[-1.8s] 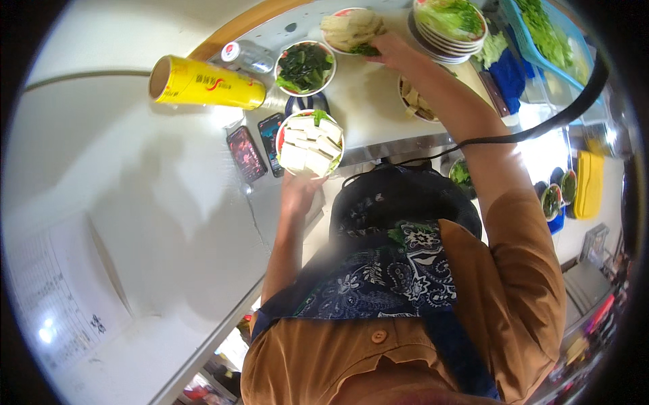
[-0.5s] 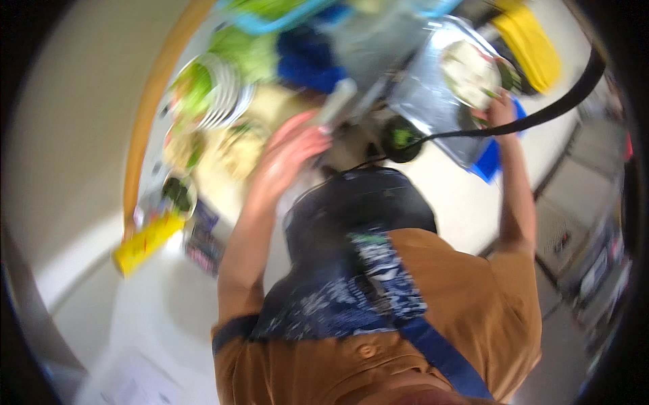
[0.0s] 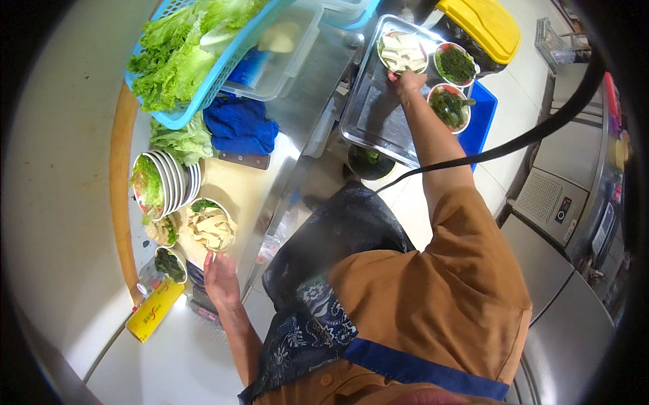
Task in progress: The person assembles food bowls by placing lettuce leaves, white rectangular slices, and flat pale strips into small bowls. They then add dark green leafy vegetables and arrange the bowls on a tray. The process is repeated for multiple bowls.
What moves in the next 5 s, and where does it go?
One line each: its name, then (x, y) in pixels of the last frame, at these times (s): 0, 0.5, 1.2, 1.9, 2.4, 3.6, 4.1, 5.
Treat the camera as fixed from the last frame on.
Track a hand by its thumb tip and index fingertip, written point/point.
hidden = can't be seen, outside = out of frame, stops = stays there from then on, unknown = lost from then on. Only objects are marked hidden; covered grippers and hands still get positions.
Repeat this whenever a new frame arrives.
bowl of dark leafy seaweed: (170, 265) (170, 265) (161, 268) (327, 149) (379, 106) stops
bowl of kelp knots: (448, 108) (448, 108) (448, 108) (448, 108) (448, 108) (452, 75) (276, 121) (219, 218)
bowl of flat pale strips: (211, 225) (211, 225) (211, 225) (211, 225) (211, 225) (211, 225) (212, 217) (213, 254)
left hand: (210, 267)/(210, 255) (200, 267)/(204, 259) (180, 276)/(174, 264) (301, 160)/(307, 130) (311, 157)/(314, 148) (239, 256)/(244, 248) (230, 228)/(220, 211) (220, 274)/(212, 268)
right hand: (405, 70)/(411, 62) (424, 67)/(418, 68) (400, 106)/(398, 100) (373, 154)/(355, 116) (384, 127)/(386, 109) (463, 101)/(463, 84) (323, 104)/(306, 90) (240, 181)/(234, 171)

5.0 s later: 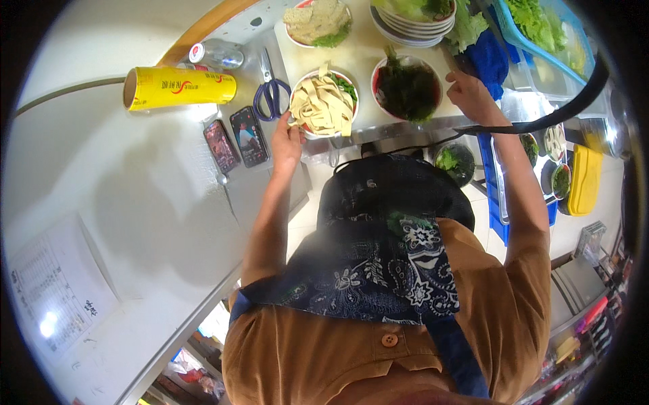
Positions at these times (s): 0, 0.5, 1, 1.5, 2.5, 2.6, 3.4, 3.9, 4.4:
bowl of kelp knots: (407, 87) (407, 87) (407, 87) (407, 87) (407, 87) (407, 87) (407, 87) (303, 112) (270, 152)
bowl of flat pale strips: (323, 102) (319, 104) (416, 93) (554, 176) (536, 190) stops
bowl of fine dark greens: (561, 182) (561, 182) (561, 182) (561, 182) (548, 180) (549, 186) (575, 173) (474, 93) (310, 81)
left hand: (295, 126)/(288, 113) (301, 124)/(299, 104) (377, 95)/(375, 71) (431, 86)/(432, 78) (393, 80)/(387, 75) (360, 86)/(359, 80) (388, 101)/(389, 82) (299, 133)/(297, 114) (274, 169)/(274, 157)
right hand: (453, 90)/(448, 78) (356, 89)/(353, 76) (455, 124)/(447, 95) (546, 194)/(552, 191) (545, 191)/(541, 188) (546, 190)/(543, 186) (572, 195)/(574, 185) (499, 109)/(491, 89) (345, 74)/(338, 61)

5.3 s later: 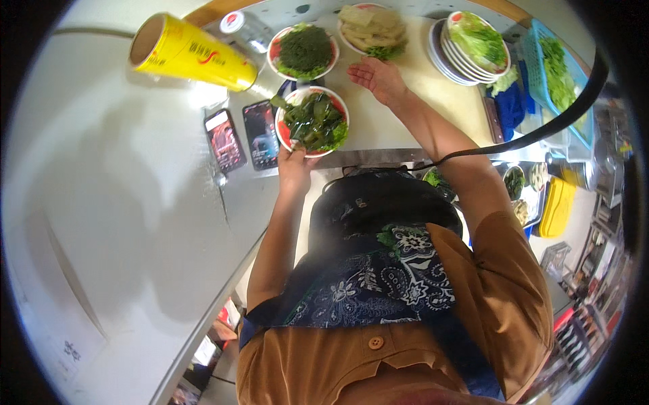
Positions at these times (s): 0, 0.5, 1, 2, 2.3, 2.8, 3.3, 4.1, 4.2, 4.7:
bowl of kelp knots: (312, 122) (344, 120) (367, 86) (379, 35) stops
bowl of beige tofu slices: (372, 30) (377, 40) (426, 103) (393, 92) (395, 92) (369, 94) (329, 97) (352, 94) stops
blue basket of lettuce: (560, 81) (560, 81) (560, 81) (560, 81) (560, 81) (551, 72) (546, 65) (548, 65) stops
left hand: (301, 145)/(298, 133) (316, 146)/(312, 129) (326, 110)/(322, 93) (342, 71)/(349, 72) (383, 95)/(386, 95) (358, 105)/(360, 106) (318, 115)/(322, 110) (461, 42)/(463, 17) (463, 43)/(464, 18) (453, 21)/(450, 15)
right hand: (364, 58)/(358, 60) (384, 59)/(380, 53) (454, 112)/(446, 100) (499, 131)/(501, 139) (553, 105)/(552, 105) (538, 36)/(528, 17) (551, 40)/(547, 25) (550, 39)/(548, 19) (553, 42)/(551, 23) (585, 110)/(587, 97)

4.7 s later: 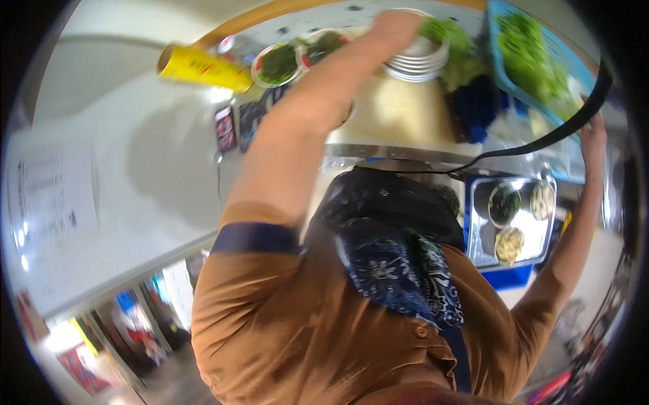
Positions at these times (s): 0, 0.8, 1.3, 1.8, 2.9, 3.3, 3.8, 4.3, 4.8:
small lettuce leaf: (442, 34) outside (428, 18) (484, 104) stops
red and white bowl: (418, 36) (418, 36) (418, 36) (411, 35) (471, 90) (477, 97) stops
red and white bowl: hidden hidden hidden hidden (383, 37) (389, 123) (386, 127) (387, 129) (398, 135)
large lettuce leaf: hidden hidden hidden hidden hidden hidden (520, 48) (549, 22) (549, 22)
blue basket of lettuce: (537, 63) (543, 85) (555, 86) stops
left hand: (410, 29)/(412, 23) (389, 15)/(391, 0) (405, 29)/(408, 11) (365, 22)/(362, 16) (351, 40)/(351, 33) (358, 120)/(363, 110) (361, 127)/(363, 122) (363, 140)/(353, 120) (383, 115)/(383, 99)
right hand: (584, 113)/(585, 95) (571, 117)/(572, 104) (494, 84)/(490, 70) (430, 59)/(424, 52) (478, 127)/(477, 119) (487, 139)/(484, 131) (532, 28)/(522, 12) unknown

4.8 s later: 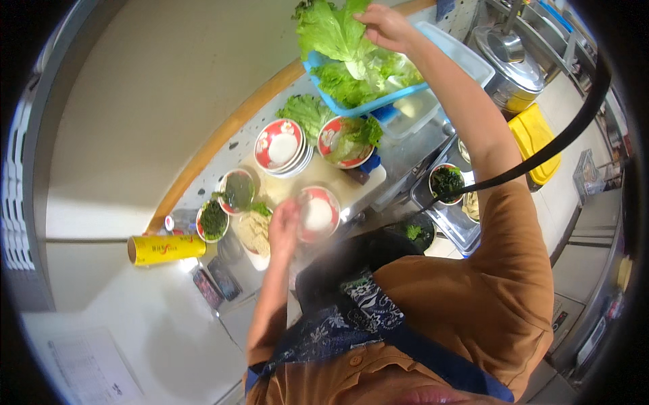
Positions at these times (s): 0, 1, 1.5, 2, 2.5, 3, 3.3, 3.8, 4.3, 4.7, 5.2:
large lettuce leaf: (335, 33) (294, 175) (311, 183) (297, 176) (311, 189) (309, 193) stops
left hand: (295, 211)/(290, 200) (284, 210)/(271, 200) (294, 212)/(294, 202) (304, 214)/(305, 206) (305, 221)/(312, 221) (307, 227)/(311, 228) (303, 228)/(306, 226) (302, 228)/(306, 225) (299, 229)/(301, 225) (299, 229)/(300, 227) (284, 236)/(282, 232)
right hand: (359, 29)/(355, 24) (305, 161)/(293, 168) (305, 192)/(296, 187) (306, 195)/(309, 183) (308, 228)/(301, 217) (307, 231)/(303, 220) (306, 235)/(300, 226) (306, 235)/(298, 229) (307, 235)/(299, 226) (309, 235)/(301, 227) (312, 230)/(308, 225)

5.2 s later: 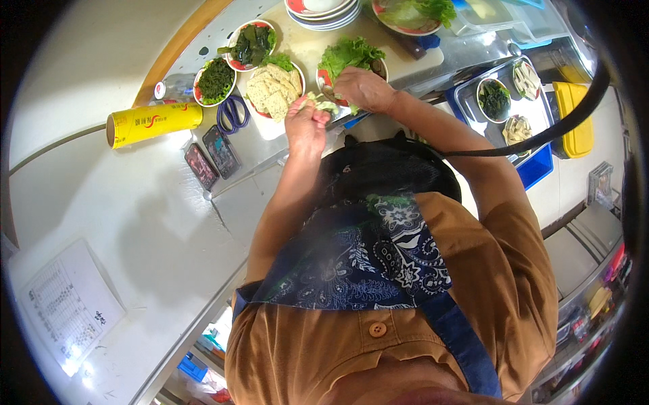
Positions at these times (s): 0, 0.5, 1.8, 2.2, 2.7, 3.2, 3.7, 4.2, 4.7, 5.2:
large lettuce leaf: (348, 60) (348, 60) (350, 76) (346, 74) (345, 76) (314, 59) (305, 59) (324, 65) (334, 77) (333, 67)
left hand: (308, 99)/(305, 95) (397, 97)/(397, 82) (324, 57)/(322, 55) (320, 53)/(321, 48) (339, 71)/(332, 59) (305, 62)/(300, 47) (291, 58)/(287, 49) (307, 63)/(303, 56) (318, 62)/(316, 54) (302, 60)/(305, 57)
right hand: (344, 97)/(339, 90) (391, 63)/(375, 74) (384, 7)/(384, 4) (367, 25)/(360, 11) (340, 50)/(335, 42) (339, 44)/(326, 34) (345, 60)/(328, 45) (309, 55)/(295, 31) (298, 61)/(293, 48) (328, 3)/outside

